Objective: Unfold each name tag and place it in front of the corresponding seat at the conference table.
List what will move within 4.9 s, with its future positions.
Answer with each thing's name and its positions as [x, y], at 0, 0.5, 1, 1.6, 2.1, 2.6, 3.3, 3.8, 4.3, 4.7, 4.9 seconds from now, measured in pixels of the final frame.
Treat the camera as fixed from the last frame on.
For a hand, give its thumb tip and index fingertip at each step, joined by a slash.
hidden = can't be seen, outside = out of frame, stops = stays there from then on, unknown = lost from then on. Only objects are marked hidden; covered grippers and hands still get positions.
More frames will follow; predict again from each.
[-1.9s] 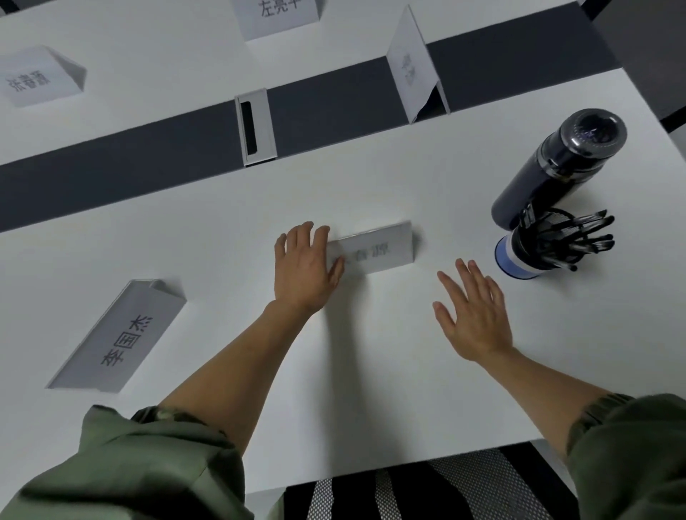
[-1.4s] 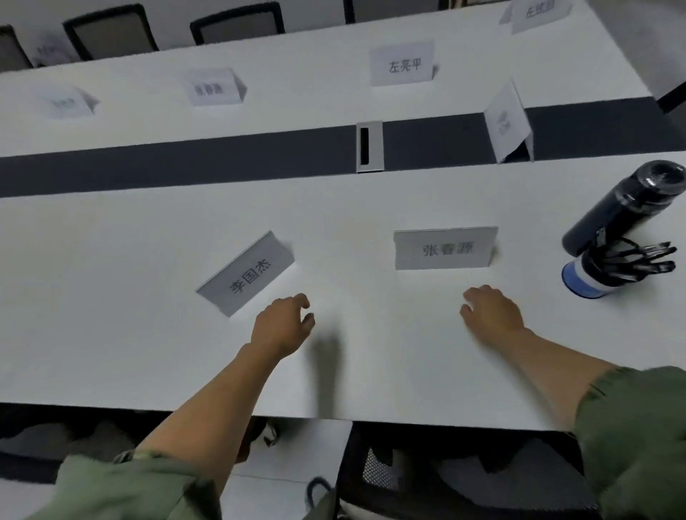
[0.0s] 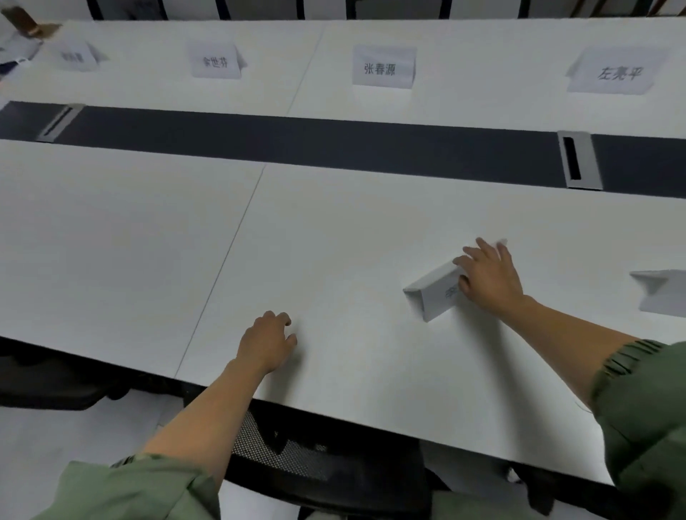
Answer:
white name tag printed 李国杰: [452, 284] [395, 273] [366, 251] [355, 238] [348, 233] stops
left hand: [292, 331]/[286, 318] [274, 290]/[268, 280] [272, 288]/[268, 268] [271, 287]/[267, 269] [301, 281]/[301, 280] [523, 460]/[529, 436] outside unknown
right hand: [465, 281]/[461, 263] [392, 269]/[392, 249] [348, 240]/[362, 230] [340, 227]/[355, 206] [420, 287]/[431, 282] outside unknown

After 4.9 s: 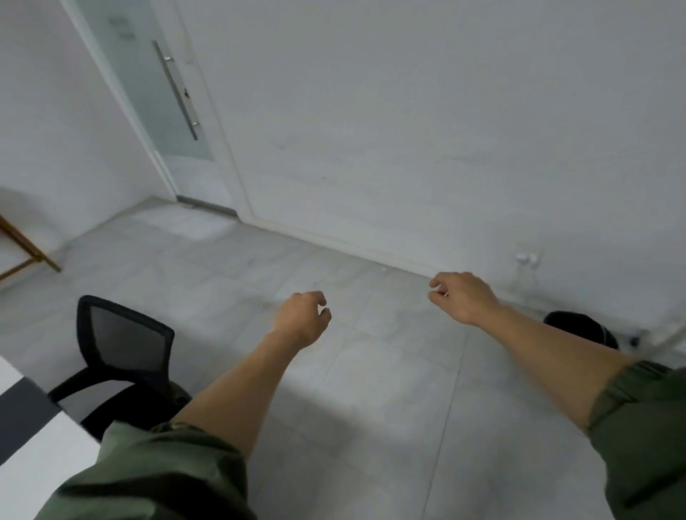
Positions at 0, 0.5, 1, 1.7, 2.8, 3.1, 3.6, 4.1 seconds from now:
left hand: [326, 307]/[322, 301] [262, 227]/[259, 229] [168, 225]/[164, 229] [53, 232]/[48, 239] outside outside outside outside
right hand: [431, 293]/[433, 287] [327, 203]/[328, 203] [219, 195]/[220, 196] [86, 198]/[86, 200] outside outside outside outside

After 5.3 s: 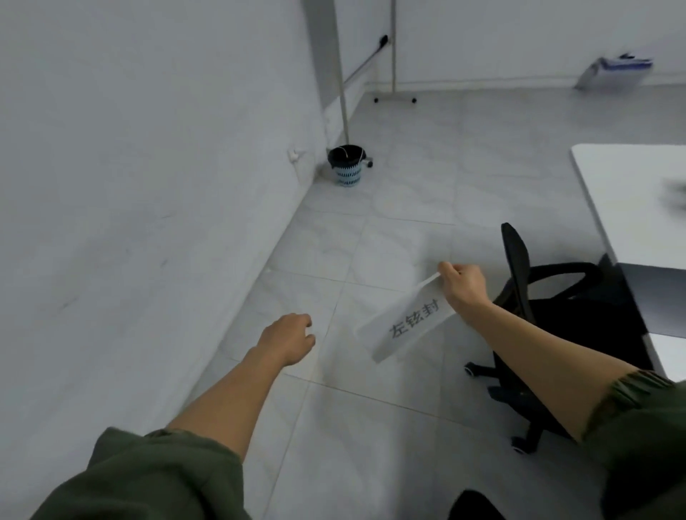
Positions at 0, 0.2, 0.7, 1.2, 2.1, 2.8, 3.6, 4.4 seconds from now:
white name tag printed 左铉封: [408, 319] [397, 280] [385, 173] [399, 123] [495, 77] [594, 55] outside outside
left hand: [313, 333]/[308, 320] [315, 287]/[311, 279] [318, 176]/[315, 175] [343, 111]/[344, 112] [451, 57]/[452, 60] [558, 32]/[561, 35] outside outside
right hand: [442, 268]/[448, 284] [420, 229]/[425, 242] [404, 129]/[404, 139] [418, 85]/[414, 95] [520, 44]/[513, 52] [626, 24]/[616, 31] outside outside

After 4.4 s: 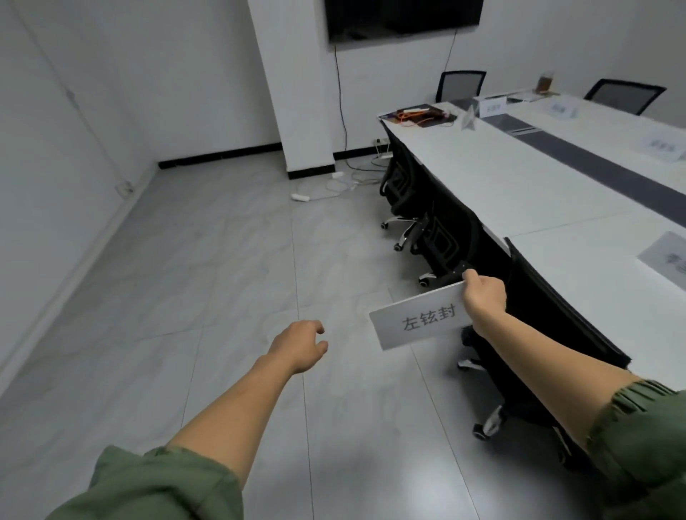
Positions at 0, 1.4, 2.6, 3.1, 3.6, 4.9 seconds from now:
white name tag printed 左铉封: [423, 316] [457, 156] [530, 161] [537, 161] [539, 161] [540, 181]
left hand: [324, 340]/[319, 327] [406, 149]/[406, 152] [481, 161]/[483, 161] [484, 166]/[485, 165] [497, 161]/[502, 155] [530, 156]/[544, 157]
right hand: [470, 273]/[469, 292] [488, 138]/[483, 145] [560, 155]/[552, 161] [573, 156]/[564, 159] [541, 189]/[555, 196] [541, 191]/[556, 198]

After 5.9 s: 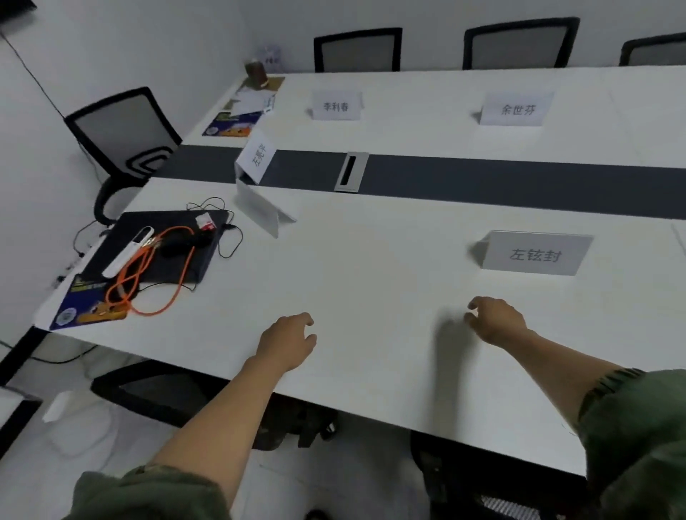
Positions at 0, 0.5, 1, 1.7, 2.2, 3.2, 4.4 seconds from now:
white name tag printed 左铉封: [260, 208] [260, 208] [260, 208] [260, 208] [267, 218] [272, 235] [288, 236]
left hand: [314, 333]/[311, 320] [128, 361]/[133, 344] [152, 291]/[157, 282] [220, 208]/[225, 198] [257, 203]/[259, 194] [240, 236]/[241, 223] [219, 294]/[225, 283]
right hand: [468, 313]/[472, 306] [305, 315]/[314, 306] [296, 278]/[306, 272] [321, 260]/[335, 253] [321, 261]/[339, 249] [322, 263]/[340, 252] [294, 228]/[297, 214]

